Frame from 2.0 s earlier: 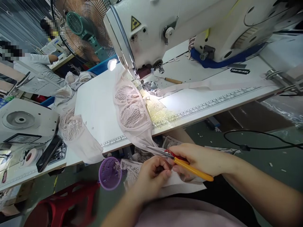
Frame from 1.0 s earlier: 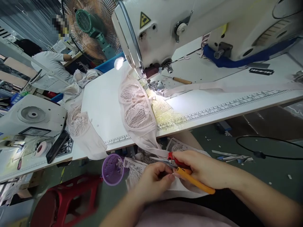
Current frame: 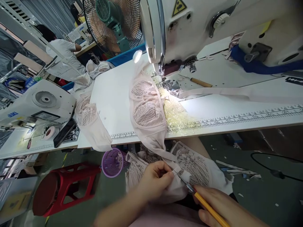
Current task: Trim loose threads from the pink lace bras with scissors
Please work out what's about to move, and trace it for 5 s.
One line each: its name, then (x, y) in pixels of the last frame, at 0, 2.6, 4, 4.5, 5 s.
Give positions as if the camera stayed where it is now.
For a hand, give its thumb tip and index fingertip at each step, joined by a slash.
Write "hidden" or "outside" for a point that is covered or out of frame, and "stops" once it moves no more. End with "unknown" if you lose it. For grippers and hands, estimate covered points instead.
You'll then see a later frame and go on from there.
orange and red handled scissors: (196, 195) (185, 185) hidden hidden (226, 203)
pink lace bra: (172, 188) (169, 179) (171, 190) (182, 200) (186, 202)
left hand: (174, 174)/(168, 176) (175, 185)/(169, 181) (166, 173)/(164, 170) (181, 185)/(180, 175) (187, 191)/(187, 181)
right hand: (194, 207)/(200, 211) (188, 185)/(189, 187) unknown

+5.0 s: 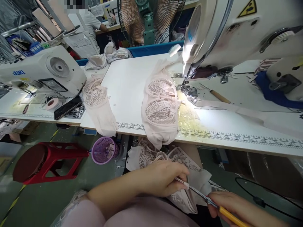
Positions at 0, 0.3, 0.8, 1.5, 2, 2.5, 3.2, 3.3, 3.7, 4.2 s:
orange and red handled scissors: (217, 207) (215, 202) (190, 193) (194, 191) (192, 199) (190, 207) (200, 198) (200, 198) (201, 201) (198, 201)
pink lace bra: (183, 197) (182, 196) (167, 176) (166, 176) (165, 173) (167, 179) (168, 175) (169, 175) (170, 177) (167, 178)
left hand: (186, 188)/(187, 180) (182, 185)/(185, 177) (157, 163)/(157, 159) (154, 161)/(162, 163) (154, 157)/(157, 159) (154, 175)/(148, 173) (159, 166)/(155, 166) (159, 165)/(155, 165) (157, 164)/(155, 163) (154, 164)/(152, 163)
right hand: outside/(213, 216) (226, 219)/(225, 224) (176, 189)/(181, 190) (181, 182)/(184, 188) unknown

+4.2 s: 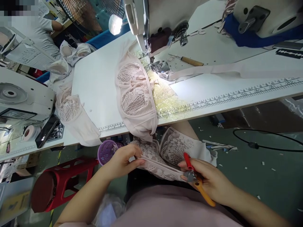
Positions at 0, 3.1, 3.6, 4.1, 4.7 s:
orange and red handled scissors: (196, 179) hidden hidden (169, 150) (170, 162)
pink lace bra: (160, 169) (162, 181) (147, 183) (129, 175) (132, 174)
left hand: (143, 161)/(140, 161) (153, 164)/(151, 157) (135, 162)/(134, 148) (104, 149)/(100, 142) (95, 147)/(89, 136)

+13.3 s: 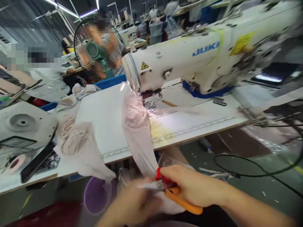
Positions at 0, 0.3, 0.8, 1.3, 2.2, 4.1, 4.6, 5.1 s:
orange and red handled scissors: (169, 189) (160, 166) (153, 167) (152, 167) (150, 172) (177, 194) (180, 195) (182, 197)
pink lace bra: (163, 201) (152, 192) (153, 191) (153, 193) (153, 196) (167, 201) (164, 190) (162, 206)
left hand: (157, 198)/(164, 189) (148, 186)/(146, 185) (147, 180)/(146, 181) (152, 180)/(145, 182) (156, 178)/(151, 177) (168, 199)/(167, 204) (141, 189)/(144, 187) (159, 204)/(157, 197)
right hand: (169, 193)/(168, 190) (158, 172)/(163, 168) (157, 171)/(158, 171) (157, 177)/(159, 169) (154, 176)/(158, 171) (167, 194)/(176, 198) unknown

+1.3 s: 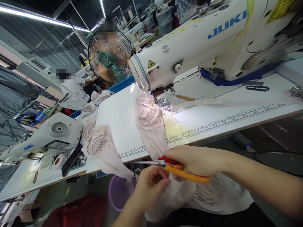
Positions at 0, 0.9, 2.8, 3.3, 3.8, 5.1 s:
orange and red handled scissors: (170, 167) (168, 171) (204, 197) (208, 200) (211, 202) hidden
pink lace bra: (174, 194) (174, 197) (192, 204) (188, 191) (187, 208) (192, 211)
left hand: (172, 180)/(164, 182) (176, 179)/(171, 177) (193, 202)/(192, 207) (162, 188)/(165, 186) (183, 206)/(181, 199) (190, 196)/(183, 164)
right hand: (177, 177)/(179, 169) (173, 176)/(177, 171) (192, 196)/(203, 202) unknown

